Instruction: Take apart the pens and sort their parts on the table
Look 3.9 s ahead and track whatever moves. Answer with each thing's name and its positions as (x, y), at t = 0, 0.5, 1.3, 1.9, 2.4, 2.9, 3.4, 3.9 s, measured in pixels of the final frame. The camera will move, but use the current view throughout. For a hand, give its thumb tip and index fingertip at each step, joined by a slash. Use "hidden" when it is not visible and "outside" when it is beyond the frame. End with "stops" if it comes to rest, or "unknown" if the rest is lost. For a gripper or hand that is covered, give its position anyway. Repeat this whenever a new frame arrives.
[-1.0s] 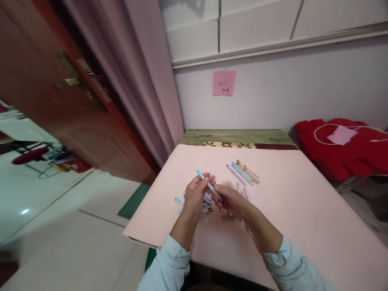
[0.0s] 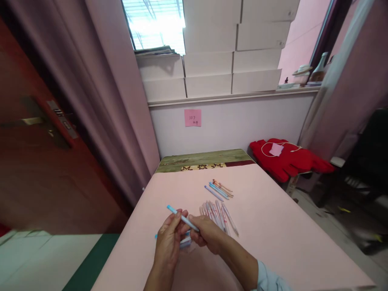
light blue pen: (182, 218) (177, 219) (177, 226) (178, 232) (182, 236) (182, 236) hidden hidden
light blue pen barrel: hidden hidden hidden (199, 230) (204, 231) (212, 226) (186, 234) hidden
left hand: (183, 212)/(181, 212) (179, 215)/(175, 211) (178, 218)/(167, 212) (175, 225)/(167, 213) (176, 232)/(179, 217) (167, 233)/(171, 221) (162, 233)/(165, 225) (161, 232)/(164, 225)
right hand: (188, 211)/(183, 232) (182, 213)/(182, 230) (184, 234)/(190, 237) (197, 231)/(200, 230) (200, 230)/(203, 230) (209, 228)/(212, 226) (189, 239)/(189, 232) (228, 201)/(231, 205)

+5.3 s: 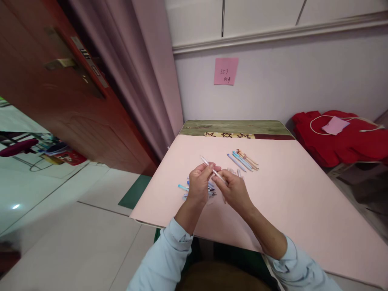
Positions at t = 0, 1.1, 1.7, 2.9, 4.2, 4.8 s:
white and pink pen: (213, 171) (197, 152) (197, 152) (202, 150) (205, 155) (205, 155)
white and pink pen: hidden hidden hidden hidden (248, 194) (248, 184)
left hand: (215, 164)/(214, 165) (198, 148)/(191, 143) (191, 148)/(186, 146) (200, 153)/(198, 150) (201, 166)/(201, 168) (208, 176)/(208, 179)
right hand: (214, 176)/(216, 182) (201, 154)/(204, 157) (204, 157)/(208, 154) (209, 147)/(209, 151) (245, 188)/(253, 197) (250, 183)/(252, 186)

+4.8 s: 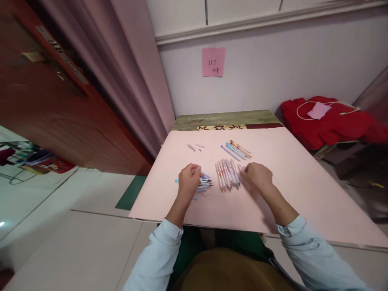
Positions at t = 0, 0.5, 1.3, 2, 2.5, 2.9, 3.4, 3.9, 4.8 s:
white and pink pen: (242, 171) (241, 172) (198, 163) (193, 150) stops
left hand: (203, 167)/(203, 170) (210, 167)/(210, 169) (195, 156)/(198, 157) (189, 145)/(188, 146) (191, 141)/(189, 143) (190, 142)/(189, 144) (189, 143)/(186, 145) (188, 145)/(185, 147) unknown
right hand: (244, 170)/(246, 173) (245, 174)/(247, 176) (200, 163)/(201, 172) (193, 154)/(200, 156) (196, 151)/(202, 149) (195, 149)/(201, 151) (201, 154)/(204, 151) (201, 144)/(205, 147) (199, 148)/(201, 148)

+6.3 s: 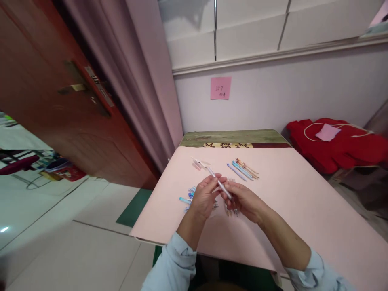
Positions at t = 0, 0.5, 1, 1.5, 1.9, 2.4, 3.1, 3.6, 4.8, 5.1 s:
white and pink pen: (219, 184) (210, 183) (206, 170) (203, 163) (204, 161) (204, 158) (198, 159) hidden (205, 162) (205, 162)
left hand: (220, 177)/(221, 177) (211, 177)/(211, 179) (210, 166)/(209, 169) (206, 159)/(204, 163) (205, 158)/(203, 161) (206, 155)/(204, 158) (195, 153)/(193, 155) unknown
right hand: (223, 184)/(221, 191) (211, 186)/(215, 197) (210, 172)/(214, 179) (207, 165)/(211, 171) (205, 167)/(213, 167) (211, 160)/(212, 167) (219, 164)/(221, 168) (216, 167)/(216, 169) (236, 193)/(242, 198) (243, 191)/(246, 198)

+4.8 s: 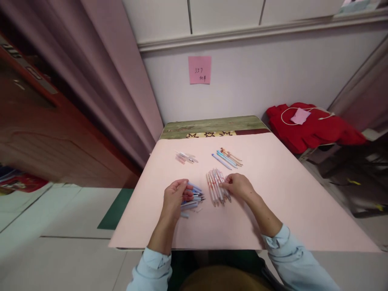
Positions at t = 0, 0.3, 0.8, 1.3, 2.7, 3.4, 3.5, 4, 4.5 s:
white and pink pen: (225, 185) (226, 185) (206, 177) (195, 170) (186, 155) (183, 153) (182, 153) (183, 154) (189, 157)
left hand: (189, 180)/(188, 181) (190, 181)/(189, 182) (206, 173)/(209, 173) (197, 164)/(197, 165) (186, 152)/(187, 155) (183, 150)/(182, 152) (180, 149)/(178, 152) (180, 145)/(178, 149) unknown
right hand: (222, 184)/(228, 188) (228, 182)/(232, 189) (211, 177)/(210, 186) (198, 171)/(198, 181) (190, 155)/(192, 165) (189, 156)/(193, 161) (191, 157)/(194, 162) (197, 155)/(194, 156) (198, 156)/(196, 155)

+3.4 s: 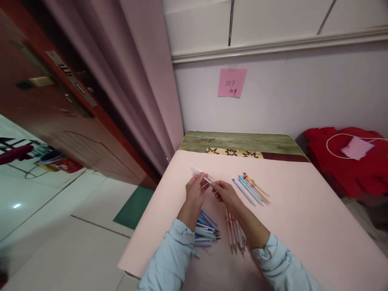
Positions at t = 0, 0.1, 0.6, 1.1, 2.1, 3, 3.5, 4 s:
white and pink pen: hidden hidden hidden hidden (248, 226) (253, 223) (223, 210) (216, 207)
left hand: (205, 173)/(203, 174) (201, 171)/(199, 173) (201, 164)/(198, 167) unknown
right hand: (211, 184)/(214, 187) (213, 184)/(215, 188) (218, 177)/(214, 177) (219, 179)/(216, 175) (248, 214)/(255, 222) (254, 224)/(257, 225) (225, 214)/(223, 217) (215, 219)/(221, 220)

